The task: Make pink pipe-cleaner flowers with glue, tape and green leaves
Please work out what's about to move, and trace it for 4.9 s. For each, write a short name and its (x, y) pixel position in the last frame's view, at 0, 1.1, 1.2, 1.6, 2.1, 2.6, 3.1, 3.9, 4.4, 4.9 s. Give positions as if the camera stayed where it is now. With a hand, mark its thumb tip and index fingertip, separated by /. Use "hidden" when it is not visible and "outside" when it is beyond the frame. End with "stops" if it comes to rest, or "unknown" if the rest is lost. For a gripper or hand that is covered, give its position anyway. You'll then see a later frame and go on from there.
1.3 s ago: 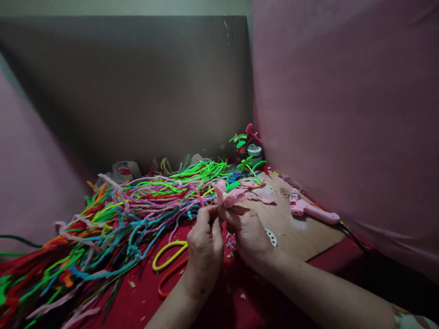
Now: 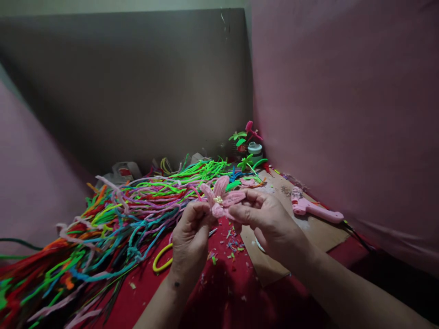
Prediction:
pink pipe-cleaner flower: (219, 199) (217, 195) (217, 195) (189, 188) (199, 192) (194, 191) (204, 192) (193, 188) (199, 194) (199, 191)
small white thread spool: (263, 243) (263, 243) (263, 243) (266, 241) (247, 215) (229, 214) (233, 225) (225, 219) (222, 225) (236, 227)
left hand: (216, 214)/(212, 213) (218, 212)/(216, 214) (216, 210)/(214, 212) (197, 202)/(190, 202) (206, 208)/(202, 201) (201, 202)/(197, 204) (207, 203)/(205, 208) (201, 205)/(196, 202) (209, 206)/(204, 203) (208, 209)/(202, 204)
right hand: (230, 206)/(231, 203) (220, 205)/(214, 201) (222, 210)/(222, 178) (266, 253)/(253, 220) (246, 220)/(242, 197) (230, 213)/(228, 200) (231, 216)/(226, 213) (244, 220)/(237, 222) (210, 246)/(216, 200) (229, 218)/(227, 215)

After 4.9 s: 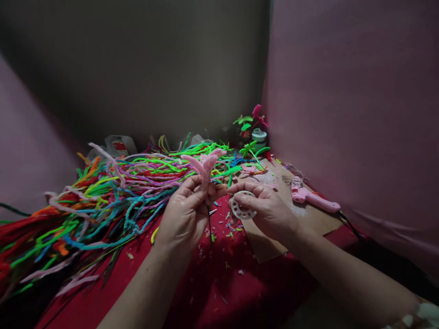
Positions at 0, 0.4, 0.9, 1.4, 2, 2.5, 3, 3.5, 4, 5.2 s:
pink pipe-cleaner flower: (205, 167) (208, 167) (209, 167) (206, 163) (221, 171) (222, 172) (221, 172) (218, 170) (215, 170) (210, 172)
small white thread spool: (243, 206) (254, 204) (258, 204) (234, 211) (228, 215) (235, 221) (232, 221) (240, 215) (232, 220) hidden
left hand: (213, 186)/(208, 181) (217, 189)/(213, 182) (218, 184)/(216, 181) (212, 180)/(213, 174) (221, 184)/(218, 187) (225, 186)/(221, 188) (222, 186)/(220, 188) (221, 183)/(219, 187) (221, 184)/(217, 188) (216, 183)/(211, 186)
right hand: (235, 197)/(232, 194) (245, 199)/(240, 193) (245, 201)/(247, 196) (244, 222)/(231, 204) (244, 202)/(240, 200) (230, 217)/(234, 219) (225, 234)/(220, 215) (233, 216)/(233, 200) (229, 216)/(218, 207) (243, 198)/(244, 200)

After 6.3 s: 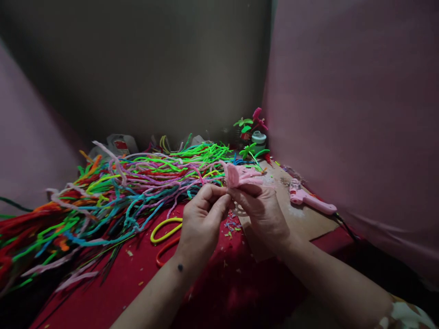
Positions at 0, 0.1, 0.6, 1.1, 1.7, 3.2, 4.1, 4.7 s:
pink pipe-cleaner flower: (237, 178) (237, 178) (234, 185) (239, 183) (240, 182) (210, 166) (215, 176) (221, 175)
small white thread spool: (239, 208) (240, 209) (235, 217) (236, 216) (238, 211) hidden hidden hidden
left hand: (232, 197)/(231, 199) (231, 196)/(231, 201) (230, 192)/(224, 202) (228, 201)/(233, 202) (228, 200)/(232, 200) (214, 181)/(207, 197) (216, 186)/(215, 200) (221, 193)/(219, 203)
right hand: (230, 190)/(230, 194) (230, 190)/(227, 194) (228, 197)/(227, 204) (230, 193)/(232, 200) (231, 194)/(231, 203) (212, 186)/(208, 184) (217, 186)/(218, 191) (218, 185)/(219, 186)

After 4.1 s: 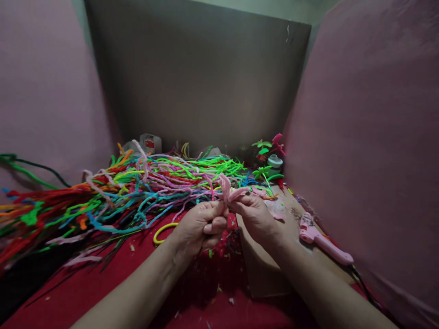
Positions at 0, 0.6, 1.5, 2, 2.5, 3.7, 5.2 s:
pink pipe-cleaner flower: (228, 193) (234, 192) (240, 190) (237, 191) (236, 195) (231, 195) (230, 194)
left hand: (228, 203)/(224, 216) (230, 210)/(226, 220) (232, 209)/(230, 209) (231, 201)/(224, 212) (230, 211)/(229, 217) (228, 212)/(224, 222) (228, 204)/(220, 216)
right hand: (229, 203)/(228, 208) (229, 202)/(230, 203) (233, 199)/(227, 200) (231, 202)/(232, 206) (230, 201)/(229, 205) (228, 210)/(236, 213) (228, 205)/(224, 208)

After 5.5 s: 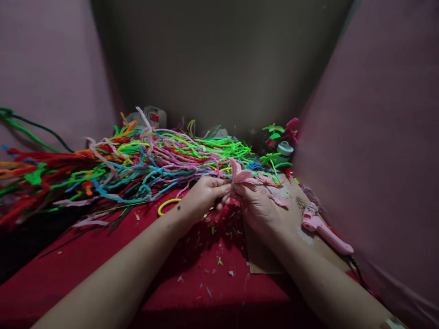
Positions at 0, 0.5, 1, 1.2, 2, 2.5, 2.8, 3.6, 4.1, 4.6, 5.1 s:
pink pipe-cleaner flower: (239, 175) (244, 177) (242, 173) (242, 174) (244, 173) (243, 177) (239, 177) (247, 177) (250, 177) (243, 200) (262, 166)
left hand: (236, 187)/(229, 200) (232, 188)/(231, 198) (236, 183)/(233, 195) (234, 188)/(232, 194) (235, 189)/(231, 199) (237, 182)/(236, 177) (228, 172)/(227, 171) (240, 193)/(254, 176) (253, 213)/(281, 204) (259, 177)/(254, 182) (259, 189)/(249, 179)
right hand: (235, 185)/(236, 189) (236, 185)/(236, 183) (236, 186)/(236, 188) (236, 185)/(239, 193) (236, 185)/(230, 186) (237, 189)/(230, 188) (234, 192)/(230, 188) (248, 189)/(240, 199) (247, 189)/(240, 196) (245, 203)/(250, 224) (264, 171)/(257, 167)

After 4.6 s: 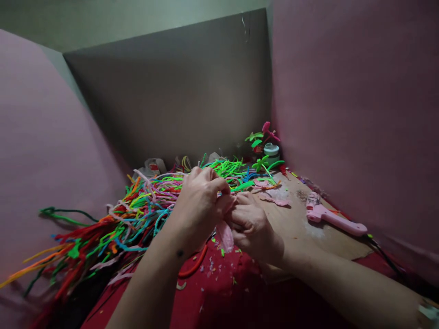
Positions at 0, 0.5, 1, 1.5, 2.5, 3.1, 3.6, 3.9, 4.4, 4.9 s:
pink pipe-cleaner flower: (225, 219) (232, 184) (229, 186) (225, 188) (230, 177) (223, 188) (226, 193) (220, 192) (222, 195) (229, 188)
left hand: (232, 195)/(229, 200) (237, 204)/(230, 197) (223, 207)/(229, 204) (225, 197)/(226, 206) (225, 190)/(227, 195) (222, 196)/(222, 203) (226, 203)/(227, 212) (217, 198)/(213, 190) (216, 207)/(226, 204) (230, 206)/(225, 200)
right hand: (229, 221)/(238, 238) (232, 189)/(224, 189) (227, 196)/(221, 196) (229, 195)/(223, 199) (226, 181)/(225, 181) (220, 195)/(221, 193) (222, 198)/(221, 202) (221, 194)/(218, 204) (221, 204)/(223, 213) (224, 193)/(221, 196)

